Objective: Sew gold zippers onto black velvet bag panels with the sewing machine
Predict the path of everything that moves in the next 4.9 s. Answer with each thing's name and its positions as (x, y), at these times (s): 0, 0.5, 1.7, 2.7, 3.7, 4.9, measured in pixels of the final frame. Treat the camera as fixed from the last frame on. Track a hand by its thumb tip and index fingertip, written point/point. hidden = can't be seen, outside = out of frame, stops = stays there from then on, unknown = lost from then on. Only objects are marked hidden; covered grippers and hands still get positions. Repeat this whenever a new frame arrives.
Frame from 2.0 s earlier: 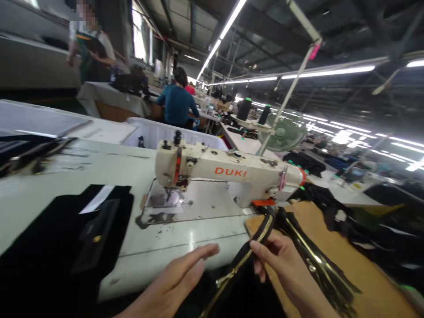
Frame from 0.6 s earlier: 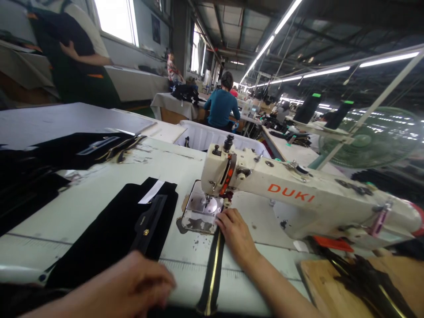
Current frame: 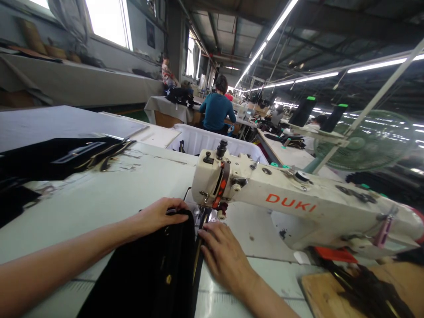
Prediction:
gold zipper with black tape: (197, 257) (201, 253) (197, 265) (197, 266) (199, 251) (199, 252)
black velvet bag panel: (149, 269) (160, 257) (149, 275) (148, 279) (159, 246) (143, 276)
left hand: (187, 217)/(188, 212) (182, 274)/(200, 238) (190, 273)/(203, 232) (190, 291)/(203, 235) (183, 289)/(203, 225) outside/(191, 297)
right hand: (204, 248)/(197, 233) (205, 247)/(199, 230) (206, 236)/(202, 219) (200, 244)/(198, 228) (202, 239)/(199, 218) outside/(184, 295)

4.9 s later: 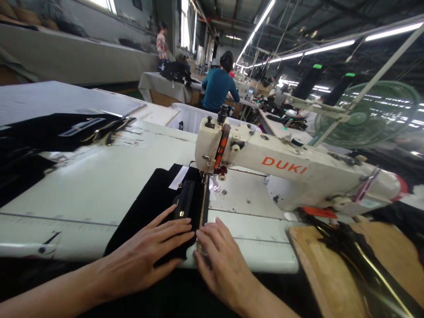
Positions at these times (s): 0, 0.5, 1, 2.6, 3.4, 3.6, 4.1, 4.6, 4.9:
gold zipper with black tape: (203, 208) (202, 206) (202, 198) (205, 183) (204, 182) stops
black velvet bag panel: (159, 216) (157, 214) (159, 205) (171, 177) (175, 171) stops
left hand: (175, 257)/(198, 236) (171, 263)/(198, 242) (176, 257)/(197, 227) (189, 222)/(204, 197) (194, 203)/(207, 187) (192, 204)/(206, 187) (192, 204)/(207, 185) (192, 201)/(209, 187) (192, 201)/(203, 187)
right hand: (197, 254)/(192, 235) (200, 242)/(191, 238) (199, 228)/(192, 227) (205, 198)/(199, 198) unknown

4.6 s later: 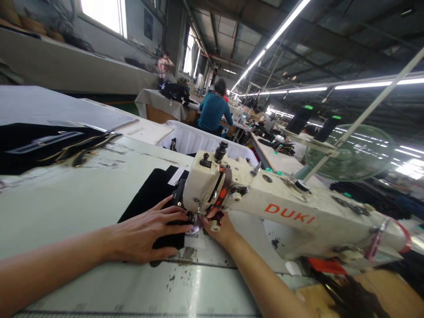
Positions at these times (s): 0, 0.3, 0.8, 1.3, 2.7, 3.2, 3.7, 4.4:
gold zipper with black tape: (193, 216) (191, 219) (190, 221) (191, 216) (83, 143) stops
black velvet bag panel: (154, 208) (155, 208) (154, 207) (158, 203) outside (22, 143) stops
left hand: (174, 252)/(198, 230) (174, 250)/(191, 229) (174, 244)/(194, 228) (173, 242)/(193, 224) (55, 131)/(57, 121) outside unknown
right hand: (203, 213)/(200, 211) (202, 234)/(196, 224) (198, 235)/(190, 223) (199, 233)/(192, 221) unknown

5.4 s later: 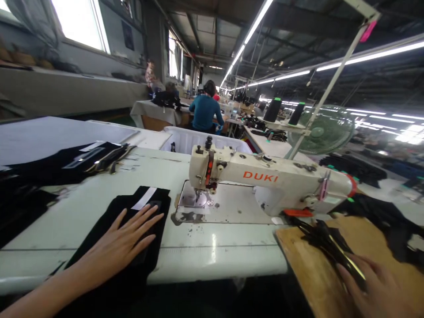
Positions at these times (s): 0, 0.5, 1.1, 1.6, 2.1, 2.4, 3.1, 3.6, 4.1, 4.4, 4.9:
black velvet bag panel: (119, 243) (117, 241) (115, 239) (115, 239) (115, 239) (120, 238) (160, 229) (159, 228) (154, 237) (152, 239) (150, 241)
gold zipper with black tape: hidden (350, 285) (249, 255) (206, 235) (203, 235) (193, 229) (193, 226) (194, 224) (193, 229) stops
right hand: (332, 262)/(332, 255) (329, 247)/(334, 250) (252, 247)/(248, 255) (213, 200)/(218, 217) (200, 213)/(195, 210) (196, 218)/(192, 202) (195, 219)/(192, 207) (198, 215)/(194, 199) (197, 213)/(193, 205) stops

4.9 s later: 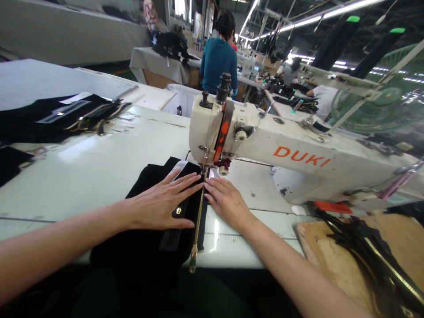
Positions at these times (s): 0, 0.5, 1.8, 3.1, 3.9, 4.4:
black velvet bag panel: (151, 218) (162, 208) (157, 210) (151, 212) (158, 197) (162, 190)
gold zipper with black tape: (200, 213) (201, 207) (202, 207) (201, 204) (202, 196) (204, 184)
left hand: (193, 223)/(205, 184) (192, 221)/(205, 184) (194, 217)/(203, 191) (168, 261)/(200, 248) unknown
right hand: (206, 194)/(201, 184) (206, 194)/(201, 186) (210, 202)/(201, 192) (201, 245)/(193, 237) (200, 226)/(193, 226) (203, 203)/(197, 207)

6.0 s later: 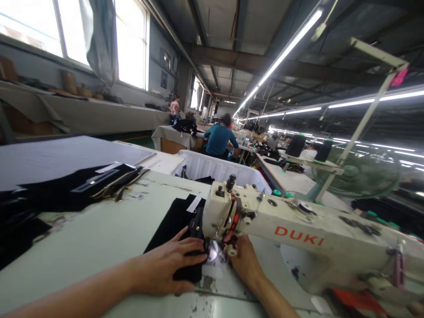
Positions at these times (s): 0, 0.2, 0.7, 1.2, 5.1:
black velvet bag panel: (174, 237) (175, 236) (176, 233) (177, 228) (92, 205)
gold zipper with black tape: (207, 240) (209, 242) (210, 238) (207, 235) (119, 198)
left hand: (192, 291)/(212, 256) (193, 280)/(212, 260) (193, 269)/(212, 255) (195, 268)/(212, 251) outside
right hand: (228, 236)/(225, 238) (223, 259)/(217, 254) (215, 264)/(208, 248) (215, 263)/(209, 249) outside

